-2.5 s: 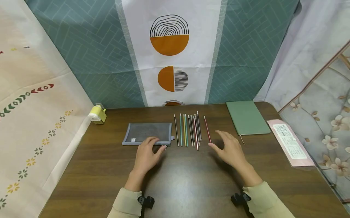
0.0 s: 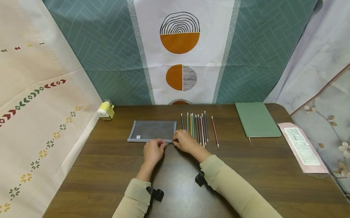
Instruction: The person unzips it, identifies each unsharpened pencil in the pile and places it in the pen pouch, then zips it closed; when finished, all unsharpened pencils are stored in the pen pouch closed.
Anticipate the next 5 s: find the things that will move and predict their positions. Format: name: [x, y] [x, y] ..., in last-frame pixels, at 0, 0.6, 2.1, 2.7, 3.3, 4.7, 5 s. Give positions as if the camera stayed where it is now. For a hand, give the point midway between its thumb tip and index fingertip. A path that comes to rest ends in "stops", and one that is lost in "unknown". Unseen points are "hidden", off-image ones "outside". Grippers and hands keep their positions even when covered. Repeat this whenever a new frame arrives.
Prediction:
left hand: [164, 144] [154, 141] [127, 139] [121, 140] [119, 141] [137, 140] [136, 141]
right hand: [171, 143] [169, 142] [172, 141] [172, 141] [172, 141] [181, 132] [187, 129]

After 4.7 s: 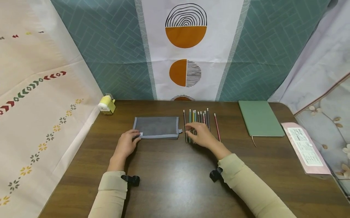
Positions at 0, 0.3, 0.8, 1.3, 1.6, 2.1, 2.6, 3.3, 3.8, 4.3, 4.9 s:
left hand: [139, 136] [138, 137] [137, 137] [138, 136] [142, 139] [149, 140] [152, 138] stops
right hand: [184, 129] [190, 126] [203, 120] [210, 123] [212, 124] [207, 125] [207, 126] [204, 126] [204, 127] [206, 128] [208, 128]

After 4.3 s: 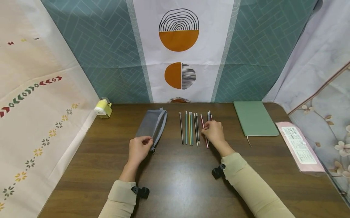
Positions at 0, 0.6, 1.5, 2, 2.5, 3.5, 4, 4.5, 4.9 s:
gray mesh pen pouch: [152, 128] [152, 128] [155, 126] [158, 126] [159, 125] [163, 126] stops
red striped pencil: [205, 131] [206, 131] [195, 132] [188, 133] [184, 132] [171, 128] [170, 127] [167, 130] hidden
left hand: [150, 140] [150, 140] [151, 137] [154, 135] [156, 136] [158, 136] stops
right hand: [202, 129] [203, 129] [193, 129] [186, 129] [181, 127] [168, 125] stops

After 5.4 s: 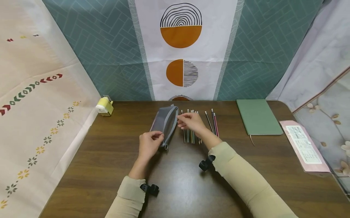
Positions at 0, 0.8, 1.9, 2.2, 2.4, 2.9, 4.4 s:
green pencil: [194, 129] [194, 129] [194, 129] [193, 127] [193, 127] [193, 127] [183, 129]
right hand: [177, 117] [193, 119] [189, 124] [190, 124] [191, 125] [192, 128] [181, 124]

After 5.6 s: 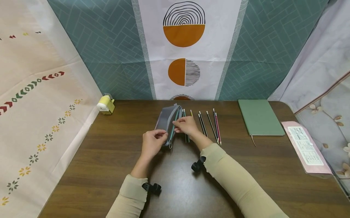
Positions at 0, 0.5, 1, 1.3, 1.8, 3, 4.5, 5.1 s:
yellow pencil: [192, 114] [192, 114] [192, 114] [192, 114] [195, 126] [196, 126] [179, 128] [175, 127]
right hand: [172, 123] [175, 120] [185, 117] [190, 118] [193, 120] [192, 123] [176, 125] [173, 123]

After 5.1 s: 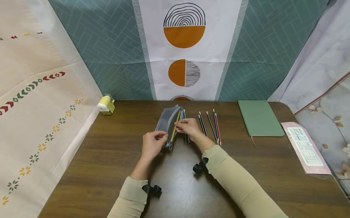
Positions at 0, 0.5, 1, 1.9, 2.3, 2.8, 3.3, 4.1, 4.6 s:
teal pencil: [186, 126] [186, 126] [186, 126] [187, 126] [188, 127] [189, 125] [189, 126] [182, 129] [178, 127]
right hand: [173, 124] [175, 123] [186, 119] [185, 126] [187, 129] [186, 126] [187, 126] [180, 129] [174, 127]

